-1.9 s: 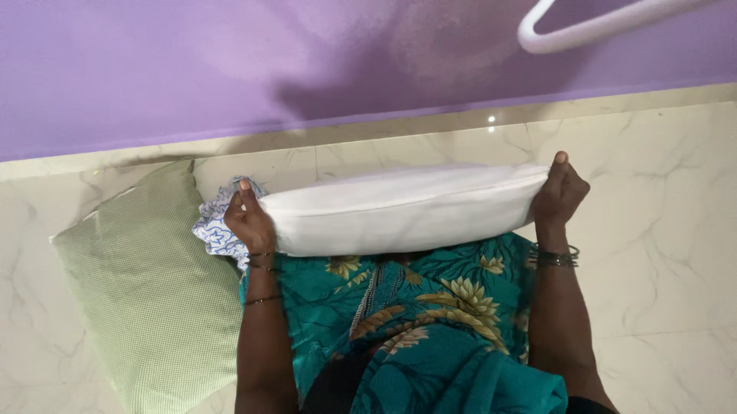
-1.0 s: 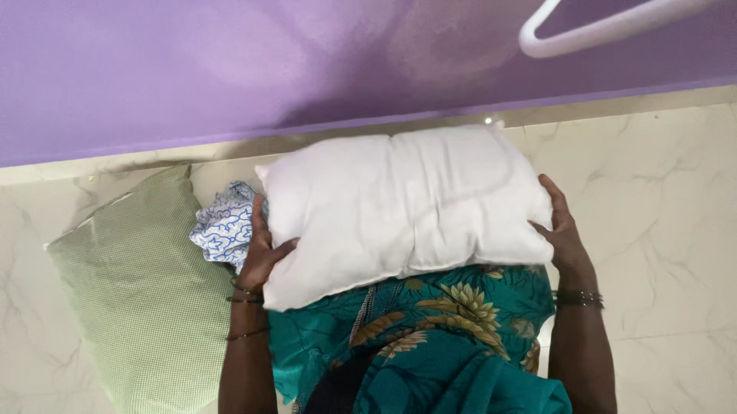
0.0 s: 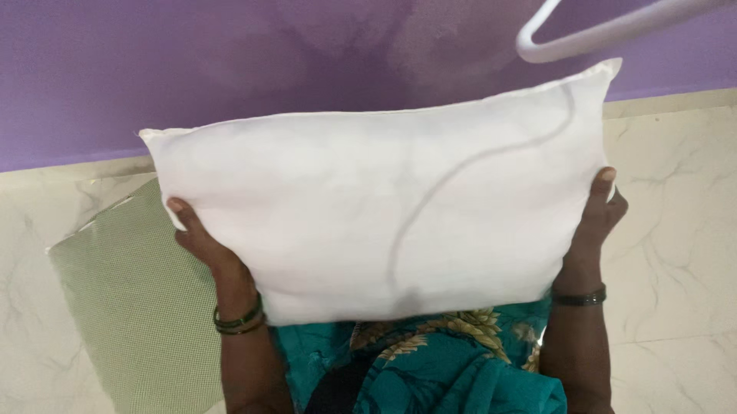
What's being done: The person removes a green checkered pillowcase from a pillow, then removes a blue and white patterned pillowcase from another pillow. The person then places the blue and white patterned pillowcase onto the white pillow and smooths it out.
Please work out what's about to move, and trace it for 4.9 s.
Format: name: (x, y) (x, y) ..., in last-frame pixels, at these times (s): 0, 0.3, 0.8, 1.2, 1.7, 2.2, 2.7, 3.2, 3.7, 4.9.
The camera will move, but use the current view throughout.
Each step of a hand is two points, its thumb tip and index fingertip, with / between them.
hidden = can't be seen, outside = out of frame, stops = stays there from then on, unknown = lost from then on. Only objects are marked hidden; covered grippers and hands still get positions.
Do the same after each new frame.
white pillow: (391, 209) (391, 198) (389, 191) (390, 190) (390, 190) (387, 196) (389, 190) (409, 177) (402, 197) (396, 183)
left hand: (197, 200)/(214, 192) (191, 168)/(202, 179) (334, 156)/(317, 138) (372, 194)/(365, 169) (367, 183)/(349, 159) (318, 192)/(284, 194) (332, 212)/(289, 209) (319, 228)/(283, 187) (253, 181)/(252, 201) (304, 199)/(294, 219)
right hand: (592, 175)/(567, 179) (590, 153)/(569, 180) (484, 143)/(488, 141) (361, 196)/(362, 170) (419, 162)/(431, 141) (474, 173)/(492, 181) (482, 176)/(501, 183) (516, 185)/(536, 161) (567, 154)/(562, 182) (494, 177)/(505, 194)

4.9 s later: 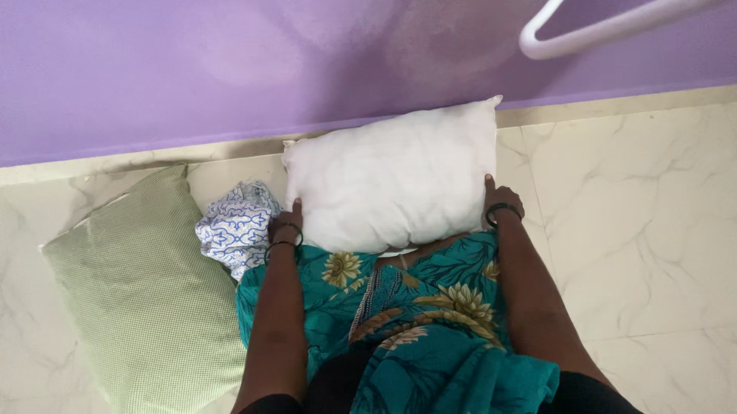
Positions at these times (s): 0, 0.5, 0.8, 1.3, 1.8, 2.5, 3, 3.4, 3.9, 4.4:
blue and white patterned pillowcase: (238, 229) (238, 229) (238, 229) (238, 229) (238, 229) (238, 229) (238, 229) (237, 237) (318, 97) (395, 177)
left hand: (300, 197)/(290, 217) (370, 215)/(338, 185) (367, 214)/(332, 179) (372, 228)/(335, 189) (383, 215)/(353, 180) (375, 178)/(344, 151) (283, 204)/(255, 186) (241, 228)/(227, 229) (291, 157)/(286, 143) (332, 222)/(311, 203)
right hand: (488, 176)/(499, 193) (460, 176)/(485, 161) (459, 180)/(482, 165) (349, 200)/(349, 172) (433, 168)/(454, 150) (432, 179)/(453, 160) (436, 185)/(457, 166) (438, 190)/(460, 168) (439, 190)/(461, 167) (452, 177)/(468, 162)

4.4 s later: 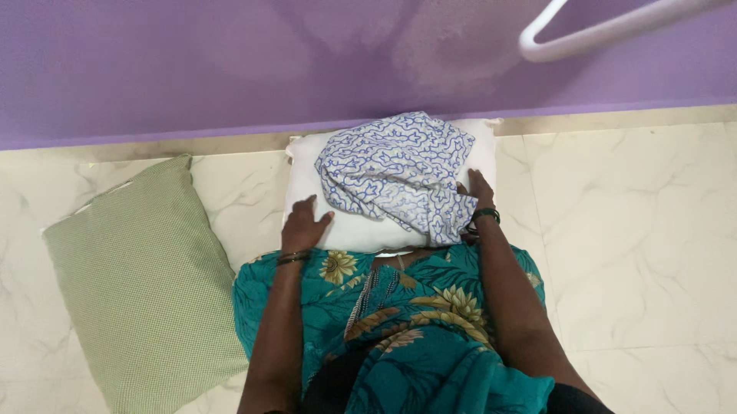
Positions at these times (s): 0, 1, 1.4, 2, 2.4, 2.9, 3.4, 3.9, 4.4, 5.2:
blue and white patterned pillowcase: (397, 175) (391, 183) (349, 202) (364, 197) (379, 193) (458, 231) (435, 244) (420, 254) (474, 238) (526, 241)
left hand: (333, 215)/(314, 195) (364, 239)/(367, 232) (244, 216)/(224, 201) (357, 248)/(343, 216) (276, 177)/(346, 144) (287, 145)/(391, 100) (294, 140)/(400, 94) (312, 151)/(420, 106) (421, 238)/(425, 227) (344, 245)/(348, 240)
right hand: (454, 178)/(470, 163) (416, 226)/(414, 226) (463, 207)/(467, 203) (439, 189)/(468, 167) (462, 170)/(466, 165) (564, 184)/(574, 181) (490, 216)/(498, 208) (462, 235)/(467, 223) (567, 189)/(579, 191) outside

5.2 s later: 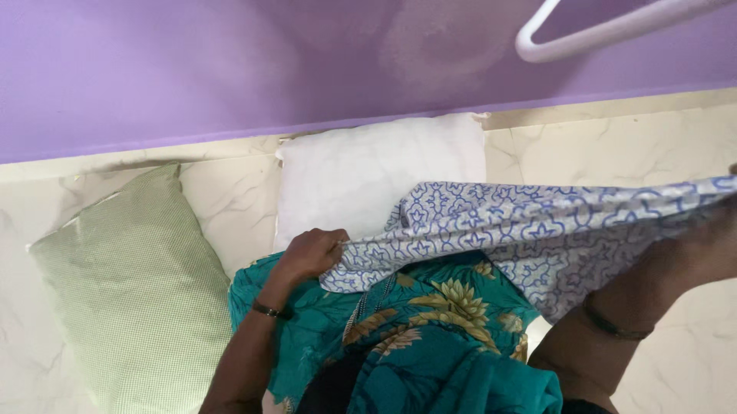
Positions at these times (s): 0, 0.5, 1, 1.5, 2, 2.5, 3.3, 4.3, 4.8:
blue and white patterned pillowcase: (518, 230) (372, 98) (373, 185) (383, 190) (387, 187) (383, 192) (402, 229) (368, 171) (387, 195)
left hand: (339, 243)/(343, 239) (147, 150)/(145, 143) (250, 245)/(235, 237) (268, 247)/(256, 244) (252, 236)/(254, 227) (222, 239)/(228, 235) (188, 209)/(200, 214) (197, 245)/(192, 250) (267, 225)/(269, 224)

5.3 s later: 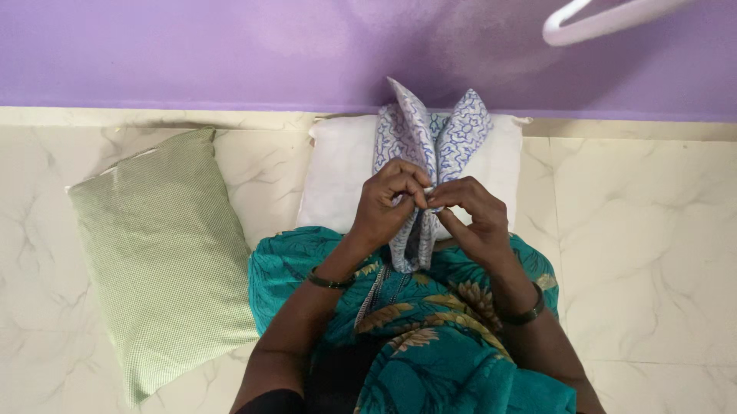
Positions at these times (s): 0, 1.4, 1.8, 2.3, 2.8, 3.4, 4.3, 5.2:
blue and white patterned pillowcase: (424, 161) (453, 179) (469, 169) (477, 191) (605, 224) (418, 176) (416, 177) (421, 172)
left hand: (414, 198)/(419, 203) (469, 294)/(480, 265) (416, 240)/(415, 208) (450, 271)/(449, 265) (491, 272)/(494, 243) (342, 228)/(333, 207) (331, 238)/(340, 217) (320, 207)/(318, 195)
right hand: (437, 209)/(433, 201) (542, 155)/(555, 148) (574, 160)/(592, 154) (605, 157)/(616, 159) outside (376, 191)/(375, 161) (490, 234)/(505, 234) (528, 220)/(531, 196)

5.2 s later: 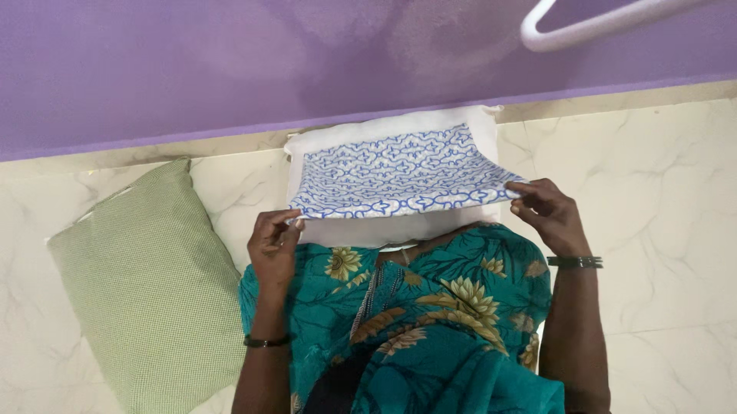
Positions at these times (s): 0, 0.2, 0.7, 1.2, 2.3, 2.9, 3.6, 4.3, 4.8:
blue and white patterned pillowcase: (398, 175) (420, 204) (419, 115) (396, 181) (391, 182) (387, 182) (393, 180) (391, 178) (397, 177)
left hand: (302, 224)/(298, 212) (294, 225)/(285, 202) (251, 148)/(248, 128) (315, 243)/(317, 223) (367, 194)/(356, 169) (358, 203)/(355, 170) (357, 202)/(355, 170) (359, 197)/(355, 166) (363, 189)/(349, 166)
right hand: (512, 208)/(512, 184) (540, 200)/(543, 176) (588, 113)/(590, 101) (489, 229)/(489, 218) (455, 148)/(477, 133) (406, 185)/(409, 159) (486, 124)/(487, 127) (420, 196)/(425, 162) (477, 146)/(483, 136)

